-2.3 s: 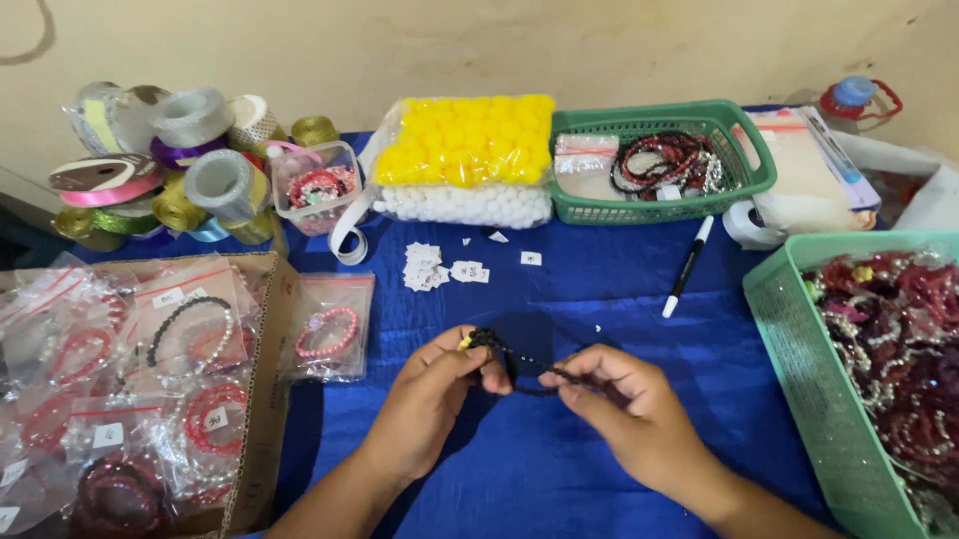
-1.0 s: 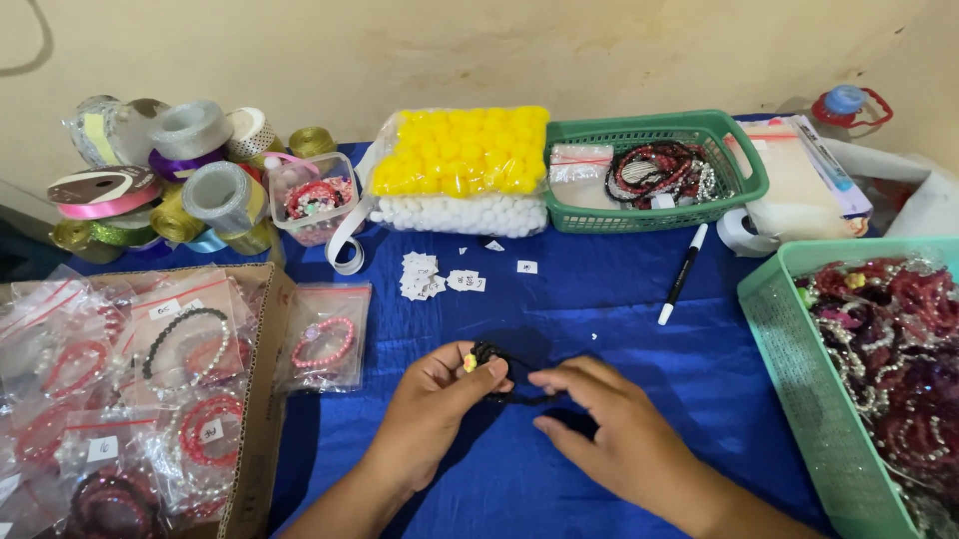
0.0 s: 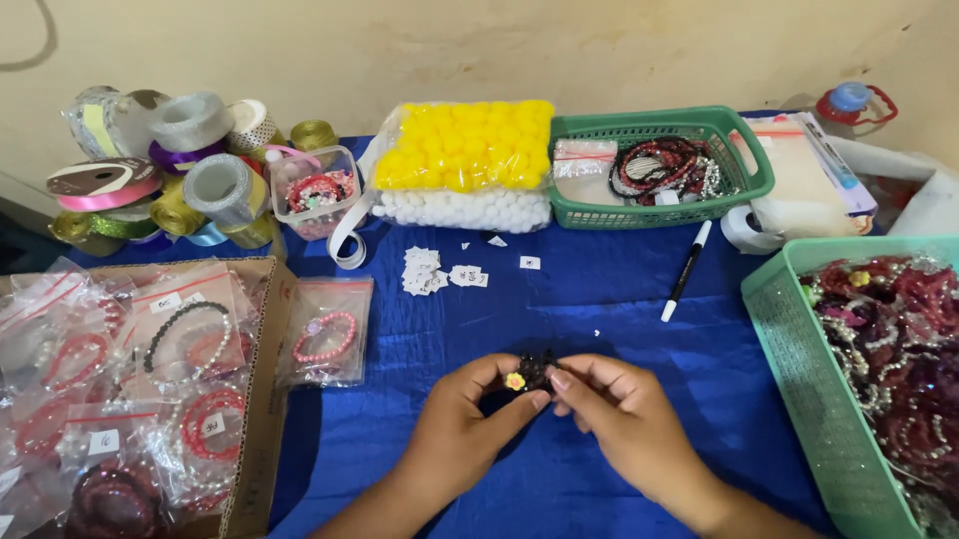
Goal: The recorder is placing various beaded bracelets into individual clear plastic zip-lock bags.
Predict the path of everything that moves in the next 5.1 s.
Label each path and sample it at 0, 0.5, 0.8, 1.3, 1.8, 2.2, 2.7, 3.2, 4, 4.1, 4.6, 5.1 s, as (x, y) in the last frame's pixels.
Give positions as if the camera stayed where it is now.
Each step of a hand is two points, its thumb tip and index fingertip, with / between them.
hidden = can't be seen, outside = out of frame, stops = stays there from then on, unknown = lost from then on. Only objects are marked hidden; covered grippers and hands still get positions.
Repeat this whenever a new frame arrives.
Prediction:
black beaded bracelet with yellow flower: (530, 374) (514, 388) (530, 393) (530, 398) (532, 388) (538, 388) (538, 399) (539, 397) (537, 391) (539, 388) (547, 378) (548, 377)
left hand: (543, 400)/(541, 384) (533, 406)/(528, 394) (539, 427)/(542, 395) (537, 421)/(525, 346) (536, 415)/(523, 348) (541, 411)/(543, 367) (543, 415)/(531, 369) (527, 418)/(525, 374) (524, 439)/(529, 401) (525, 438)/(524, 395) (531, 423)/(533, 373) (523, 433)/(543, 376)
right hand: (562, 379)/(543, 377) (557, 407)/(556, 353) (549, 413)/(536, 387) (550, 408)/(551, 399) (548, 407)/(549, 361) (552, 409)/(548, 351) (552, 409)/(553, 347) (552, 405)/(544, 352) (560, 441)/(549, 393) (561, 435)/(556, 390) (559, 419)/(567, 388) (567, 421)/(557, 380)

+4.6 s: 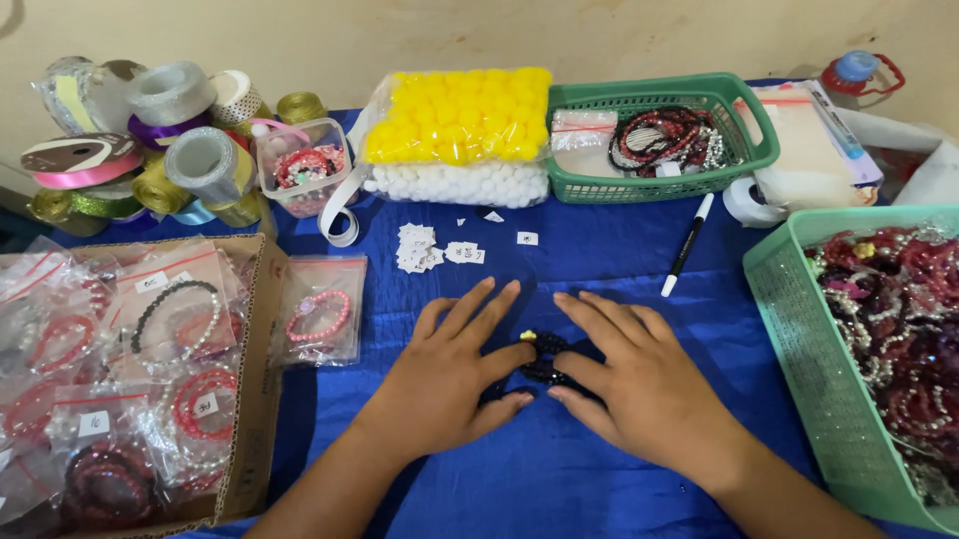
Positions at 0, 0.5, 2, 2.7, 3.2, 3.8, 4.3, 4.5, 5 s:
left hand: (528, 403)/(529, 353) (520, 413)/(540, 356) (512, 401)/(513, 309) (522, 339)/(535, 274) (581, 215)/(596, 174) (611, 240)/(619, 207) (601, 238)/(598, 219) (588, 234)/(582, 220) (568, 195)/(549, 170)
right hand: (556, 398)/(564, 367) (564, 400)/(554, 360) (574, 382)/(571, 360) (605, 312)/(611, 286) (622, 134)/(613, 126) (603, 184)/(592, 172) (610, 168)/(609, 161) (613, 154)/(619, 150) (600, 149)/(597, 142)

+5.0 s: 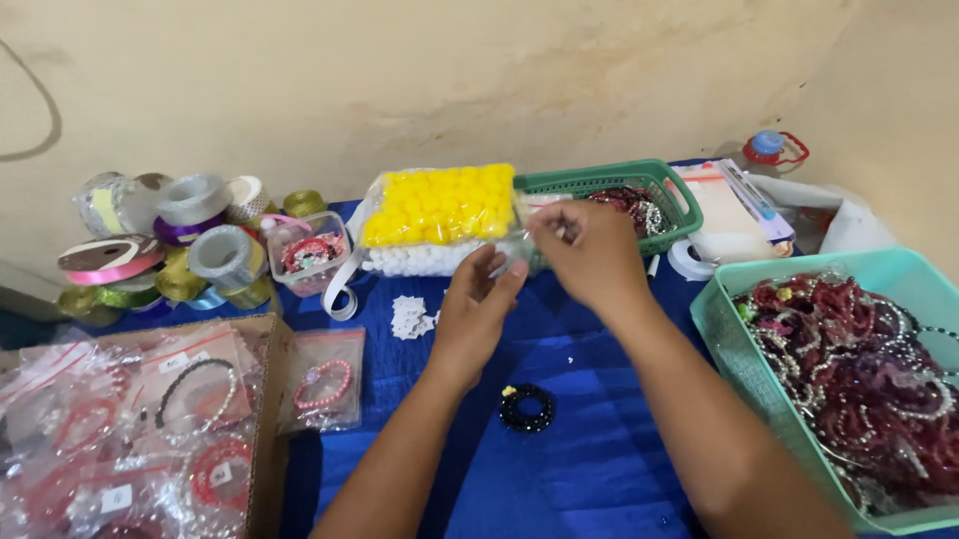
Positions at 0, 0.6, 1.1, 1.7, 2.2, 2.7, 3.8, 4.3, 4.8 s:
small clear zip-lock bag: (514, 246) (478, 409) (468, 387) (491, 345) (507, 342) (521, 355) (468, 372) (462, 409) (474, 415)
left hand: (517, 268)/(502, 247) (458, 386)/(483, 395) (433, 373)/(446, 357) (517, 429)/(492, 397) (507, 414)/(499, 396) (497, 424)/(500, 397) (500, 450)/(499, 360) (495, 444)/(498, 357) (499, 454)/(488, 363)
right hand: (539, 230)/(537, 224) (522, 396)/(517, 354) (524, 391)/(512, 391) (508, 407)/(511, 400) (508, 413)/(511, 406) (511, 411)/(513, 404) (513, 395)/(513, 384) (508, 401)/(502, 387) (510, 409)/(504, 397)

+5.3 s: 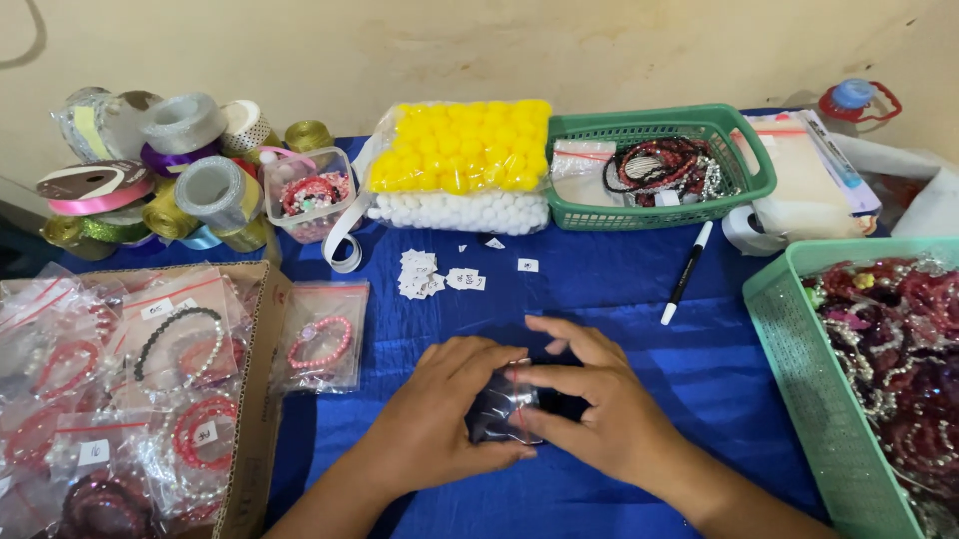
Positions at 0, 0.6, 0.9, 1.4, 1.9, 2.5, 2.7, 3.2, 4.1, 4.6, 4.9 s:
black beaded bracelet with yellow flower: (539, 392) (537, 384) (547, 378) (539, 383) (545, 393) (535, 394) (524, 398) (501, 404) (502, 406) (511, 417) (526, 445)
small clear zip-lock bag: (496, 404) (477, 393) (479, 389) (485, 394) (487, 393) (496, 399) (500, 402) (503, 400) (494, 423) (511, 429) (536, 448)
left hand: (525, 455)/(517, 353) (503, 442)/(491, 344) (511, 437)/(498, 341) (512, 441)/(504, 342) (512, 445)/(503, 344) (526, 448)/(515, 347) (527, 450)/(517, 348) (528, 447)/(517, 346) (510, 387)/(490, 331) (498, 384)/(500, 380) (504, 396)/(495, 375)
right hand: (525, 419)/(516, 374) (540, 423)/(538, 346) (555, 412)/(548, 342) (542, 383)/(545, 345) (540, 391)/(542, 368) (560, 401)/(551, 358) (556, 402)/(539, 366) (557, 385)/(536, 343) (539, 379)/(528, 333) (545, 372)/(548, 365) (540, 384)/(542, 387)

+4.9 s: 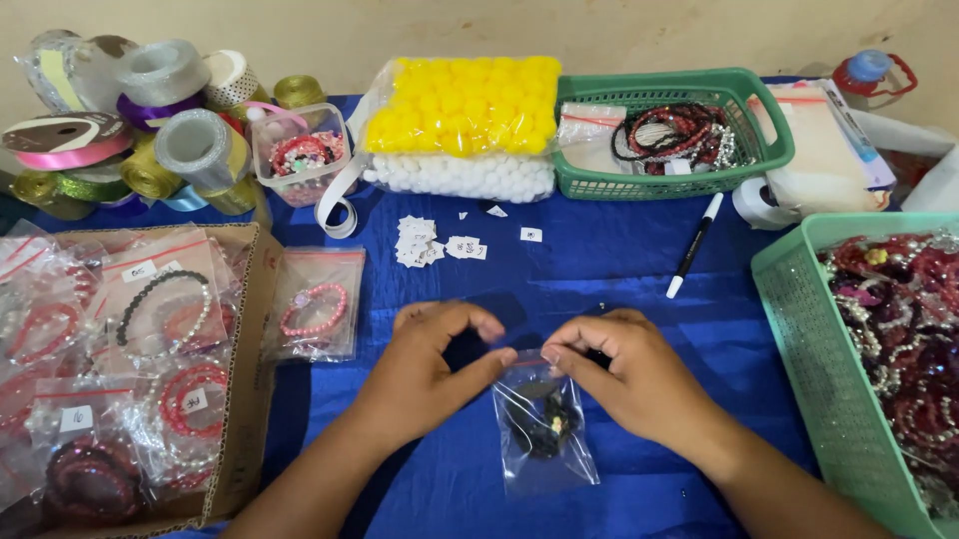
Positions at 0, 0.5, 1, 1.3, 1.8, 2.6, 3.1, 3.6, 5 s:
small clear zip-lock bag: (542, 421) (536, 404) (536, 402) (536, 400) (541, 409) (535, 401) stops
left hand: (511, 368)/(502, 347) (509, 371)/(510, 362) (508, 414)/(517, 359) (512, 384)/(507, 355) (515, 408)/(511, 368) (512, 384)/(516, 362) (511, 388)/(516, 362) stops
right hand: (547, 357)/(549, 360) (540, 372)/(534, 357) (547, 404)/(526, 359) (541, 374)/(534, 353) (548, 404)/(534, 351) (530, 384)/(523, 346) (542, 377)/(532, 345) (541, 394)/(533, 341) (534, 395)/(521, 353)

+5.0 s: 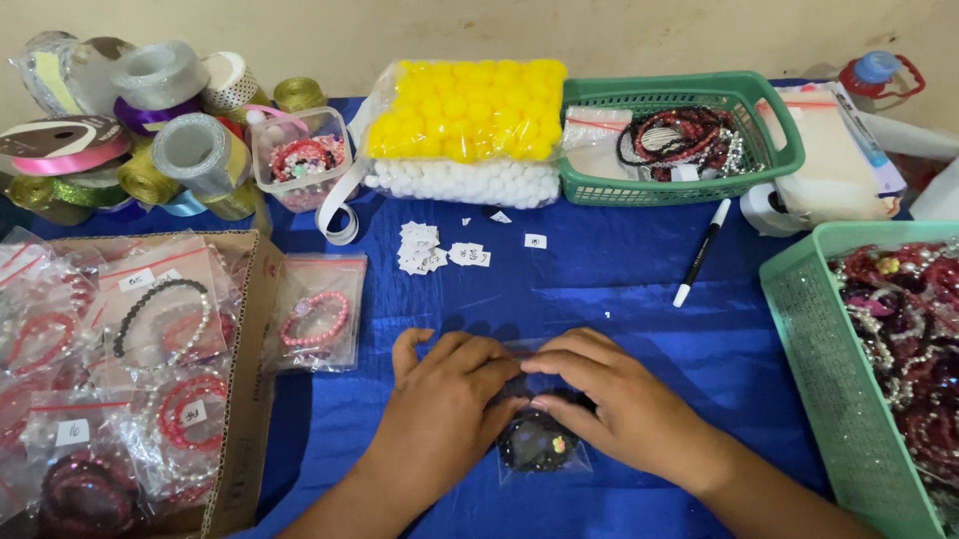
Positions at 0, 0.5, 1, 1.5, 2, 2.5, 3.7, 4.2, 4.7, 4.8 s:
left hand: (515, 408)/(515, 374) (509, 415)/(505, 375) (505, 419)/(501, 377) (514, 414)/(503, 385) (512, 409)/(509, 369) (513, 412)/(507, 365) (510, 396)/(500, 360) stops
right hand: (540, 408)/(527, 365) (542, 409)/(537, 354) (545, 410)/(538, 354) (541, 389)/(530, 361) (543, 407)/(530, 358) (545, 404)/(526, 358) (536, 411)/(529, 359) (534, 414)/(524, 357) (530, 422)/(521, 361) (528, 426)/(521, 362)

